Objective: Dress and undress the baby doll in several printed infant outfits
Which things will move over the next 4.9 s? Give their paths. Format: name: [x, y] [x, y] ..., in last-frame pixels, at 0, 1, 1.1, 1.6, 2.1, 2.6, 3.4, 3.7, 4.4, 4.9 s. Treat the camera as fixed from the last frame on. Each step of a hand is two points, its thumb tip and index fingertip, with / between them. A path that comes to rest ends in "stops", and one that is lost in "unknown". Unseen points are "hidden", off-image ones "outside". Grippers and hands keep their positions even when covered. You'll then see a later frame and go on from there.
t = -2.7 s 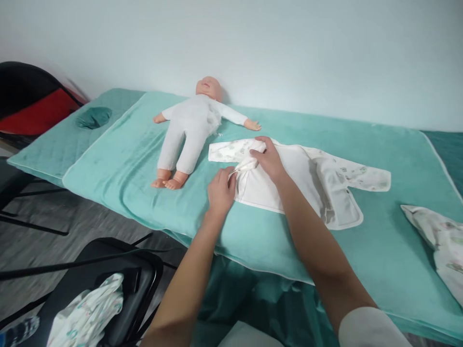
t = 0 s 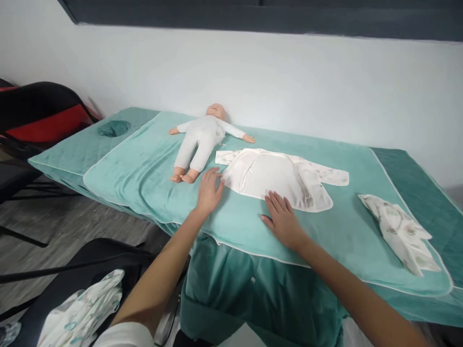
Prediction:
baby doll: [205, 134] [203, 131] [203, 132] [275, 158] [280, 167] [278, 174] [285, 173] stops
printed long-sleeved baby shirt: [273, 177] [273, 177] [273, 177] [273, 177] [273, 177] [289, 181] [259, 180] stops
left hand: [223, 180]/[223, 178] [191, 129]/[198, 139] [193, 128]/[200, 138] [265, 153]/[267, 155] [267, 164]/[267, 167] [256, 162]/[258, 163] [239, 156]/[239, 158] [238, 159]/[235, 157] [247, 158]/[247, 160] [238, 157]/[237, 156]

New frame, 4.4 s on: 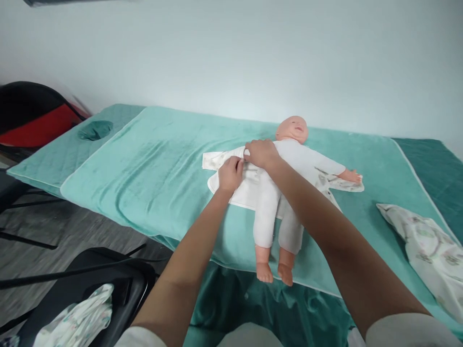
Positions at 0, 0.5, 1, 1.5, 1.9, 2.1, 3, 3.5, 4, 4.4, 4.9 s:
baby doll: [285, 179] [285, 178] [277, 173] [272, 175] [271, 175] [271, 175] [265, 174] [260, 174] [258, 174] [262, 176] [266, 179]
printed long-sleeved baby shirt: [252, 184] [253, 182] [275, 182] [278, 178] [276, 177] [276, 176] [289, 181] [290, 173] [297, 175] [287, 169] [273, 163]
left hand: [239, 161]/[240, 163] [229, 160]/[228, 159] [247, 147]/[247, 149] [277, 146]/[272, 149] [273, 147]/[276, 146] [283, 143]/[285, 139] [299, 150]/[307, 146] [290, 153]/[297, 152] [290, 156]/[296, 151] [305, 155]/[308, 152] [270, 137]/[276, 138]
right hand: [244, 155]/[248, 151] [310, 155]/[313, 151] [303, 160]/[302, 151] [292, 165]/[291, 152] [291, 165]/[289, 153] [293, 165]/[290, 155] [311, 173]/[319, 181] [357, 156]/[365, 167] [370, 152]/[363, 161] [324, 181]/[313, 165] [292, 189]/[292, 171]

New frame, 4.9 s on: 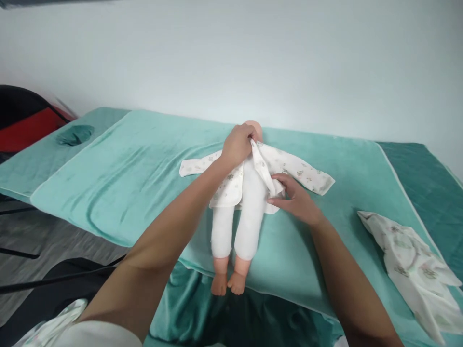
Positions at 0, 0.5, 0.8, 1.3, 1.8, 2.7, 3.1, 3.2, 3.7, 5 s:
baby doll: [245, 183] [245, 183] [245, 183] [245, 183] [245, 183] [245, 183] [245, 183] [245, 183] [245, 183] [251, 174]
printed long-sleeved baby shirt: [250, 172] [241, 175] [242, 176] [247, 175] [245, 178] [242, 179] [245, 179] [246, 179] [248, 177] [254, 163]
left hand: [248, 144]/[254, 145] [225, 162]/[229, 160] [212, 198]/[216, 189] [217, 207]/[221, 194] [208, 210]/[213, 199] [205, 200]/[211, 196] [204, 193]/[210, 189] [205, 190]/[211, 185] [213, 176]/[220, 180] [232, 154]/[242, 153]
right hand: [268, 199]/[268, 180] [273, 203]/[269, 195] [266, 211]/[269, 199] [275, 211]/[277, 204] [281, 217]/[273, 194] [239, 157]/[235, 155] [251, 151]/[249, 145] [263, 148]/[261, 145] [282, 175]/[280, 190] [278, 160]/[273, 158]

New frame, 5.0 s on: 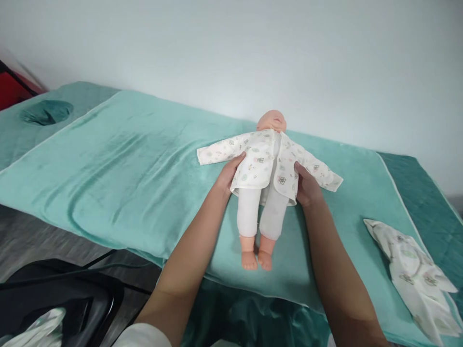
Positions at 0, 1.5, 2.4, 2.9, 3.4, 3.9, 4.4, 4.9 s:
printed long-sleeved baby shirt: [268, 164] [269, 166] [274, 174] [275, 174] [280, 181] [279, 189] hidden hidden
printed baby pants: [414, 273] [414, 273] [414, 273] [414, 273] [414, 273] [418, 277] [314, 305] outside
left hand: [246, 153]/[254, 153] [214, 170]/[213, 161] [231, 196]/[232, 199] [226, 186]/[224, 178] [231, 180]/[233, 181] [226, 186]/[223, 176] [278, 294]/[267, 236] [160, 295]/[174, 261]
right hand: [293, 163]/[287, 160] [320, 187]/[339, 179] [302, 208]/[303, 204] [301, 209]/[304, 199] [302, 212]/[301, 200] [389, 258]/[398, 243] [335, 292]/[324, 245] outside/[286, 238]

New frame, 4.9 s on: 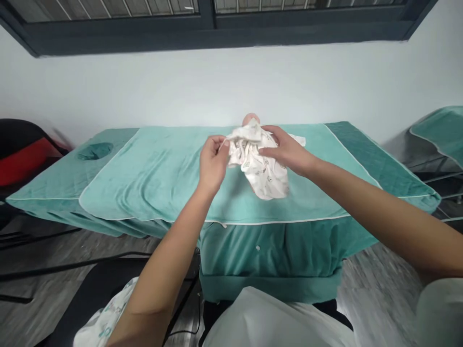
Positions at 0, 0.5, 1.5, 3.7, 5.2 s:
printed baby pants: [257, 161] [246, 170] [250, 177] [258, 183] [266, 166]
left hand: [230, 140]/[229, 142] [244, 112]/[240, 119] [258, 150]/[257, 146] [260, 171]/[259, 168] [265, 154]/[263, 150]
right hand: [259, 152]/[258, 129] [242, 154]/[237, 140] [253, 144]/[249, 154] [265, 171]/[263, 171] unknown

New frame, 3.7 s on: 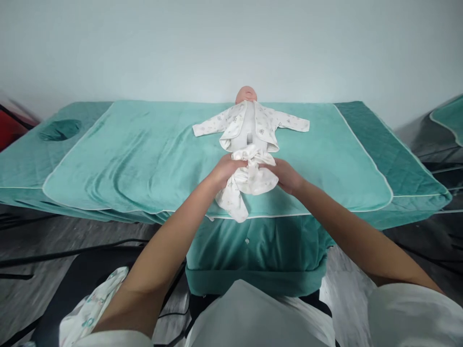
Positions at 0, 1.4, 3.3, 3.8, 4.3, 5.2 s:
printed baby pants: [247, 178] [258, 159] [254, 149] [253, 149] [253, 150] [248, 144]
left hand: [252, 164]/[251, 159] [259, 142]/[257, 136] [248, 143]/[242, 132] [249, 143]/[242, 134] [248, 143]/[243, 133] [246, 120]/[240, 129]

